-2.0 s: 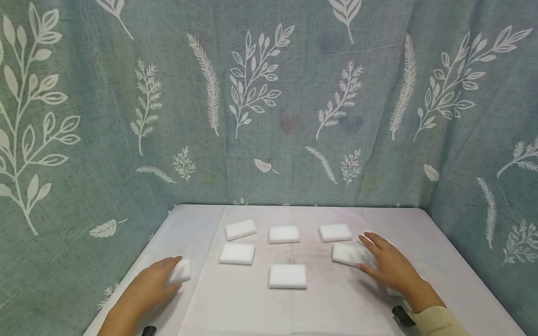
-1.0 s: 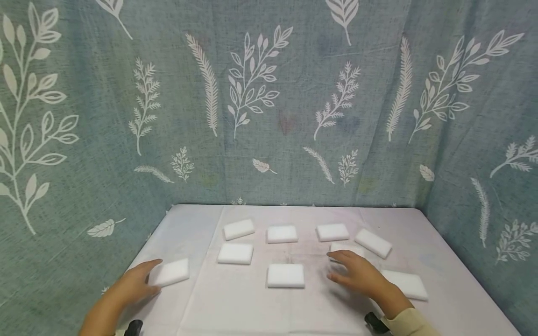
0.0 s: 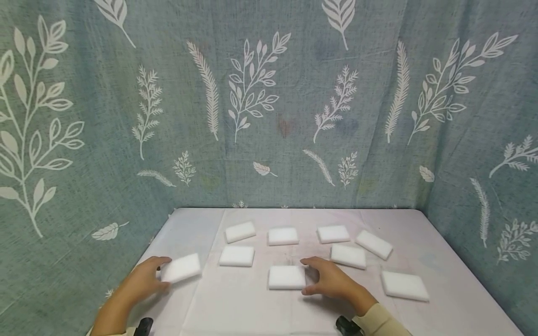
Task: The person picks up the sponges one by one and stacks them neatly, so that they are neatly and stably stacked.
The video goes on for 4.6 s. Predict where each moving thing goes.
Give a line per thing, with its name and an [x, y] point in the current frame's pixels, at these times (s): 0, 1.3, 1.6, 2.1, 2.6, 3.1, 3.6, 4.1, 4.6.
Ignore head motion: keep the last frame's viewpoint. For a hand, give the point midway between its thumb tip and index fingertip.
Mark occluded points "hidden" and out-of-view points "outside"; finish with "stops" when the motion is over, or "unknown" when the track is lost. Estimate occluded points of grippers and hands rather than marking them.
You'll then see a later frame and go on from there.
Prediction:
white rectangular sponge: [181, 269] [235, 265] [244, 267] [258, 263] [277, 265] [290, 265] [295, 265] stops
white rectangular sponge: [287, 277] [295, 277] [296, 277] [296, 276] [298, 282] stops
left hand: [162, 272] [215, 265] [225, 269] [239, 266] [257, 266] [270, 266] [275, 264] [277, 268] [276, 268]
right hand: [290, 275] [297, 272] stops

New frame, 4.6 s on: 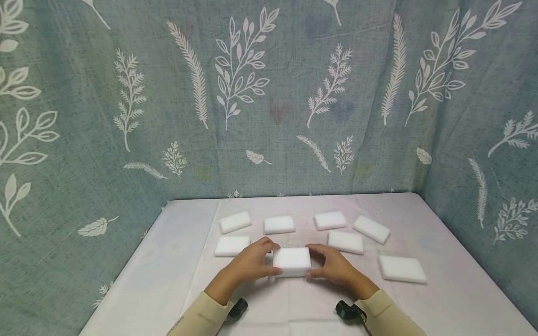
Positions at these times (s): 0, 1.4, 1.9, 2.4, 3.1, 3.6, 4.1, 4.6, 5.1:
left hand: [271, 259] [270, 260] [270, 261] [270, 261] [250, 252] [232, 245] [221, 243] [219, 244] [225, 245]

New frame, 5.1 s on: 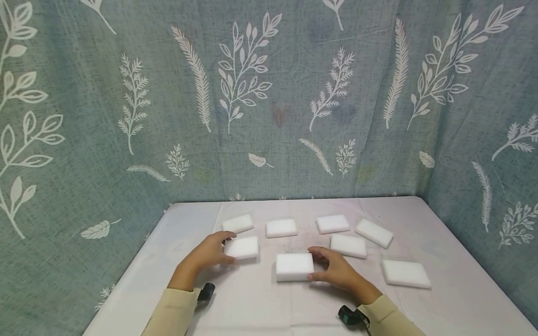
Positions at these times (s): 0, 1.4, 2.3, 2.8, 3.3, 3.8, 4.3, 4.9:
white rectangular sponge: [241, 247] [271, 251] [291, 258] [295, 259] stops
left hand: [227, 248] [255, 253] [276, 259] stops

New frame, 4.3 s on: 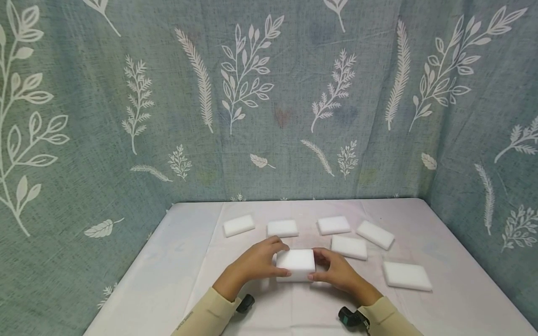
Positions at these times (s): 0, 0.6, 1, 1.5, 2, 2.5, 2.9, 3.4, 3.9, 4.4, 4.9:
left hand: [280, 262] [277, 262] [277, 263] [276, 262] [275, 262] [264, 257] [263, 232] [268, 228] [267, 229] [266, 233] [267, 235]

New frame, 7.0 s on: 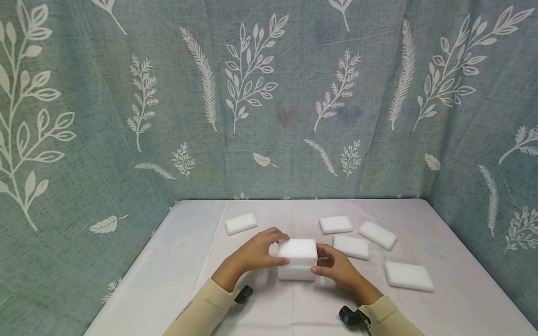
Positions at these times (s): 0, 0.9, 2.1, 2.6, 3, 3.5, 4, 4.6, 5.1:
left hand: [280, 250] [281, 253] [280, 254] [279, 254] [279, 255] [278, 255] [276, 256] [249, 240] [233, 226]

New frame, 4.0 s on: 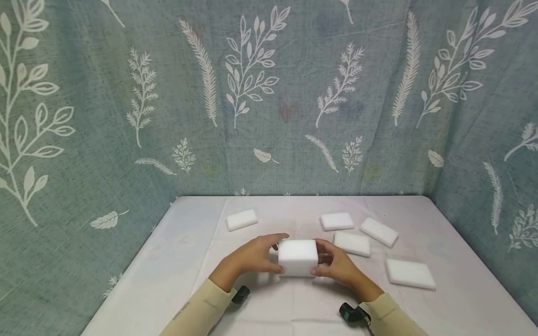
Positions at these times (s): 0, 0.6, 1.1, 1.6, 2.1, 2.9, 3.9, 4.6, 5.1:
white rectangular sponge: [242, 219] [242, 219] [242, 219] [242, 219] [243, 219] [242, 220] [254, 224] [263, 224] [270, 225]
left hand: [276, 253] [249, 237] [233, 223] [227, 217] [227, 219] [226, 221] [237, 225] [246, 226] [253, 228]

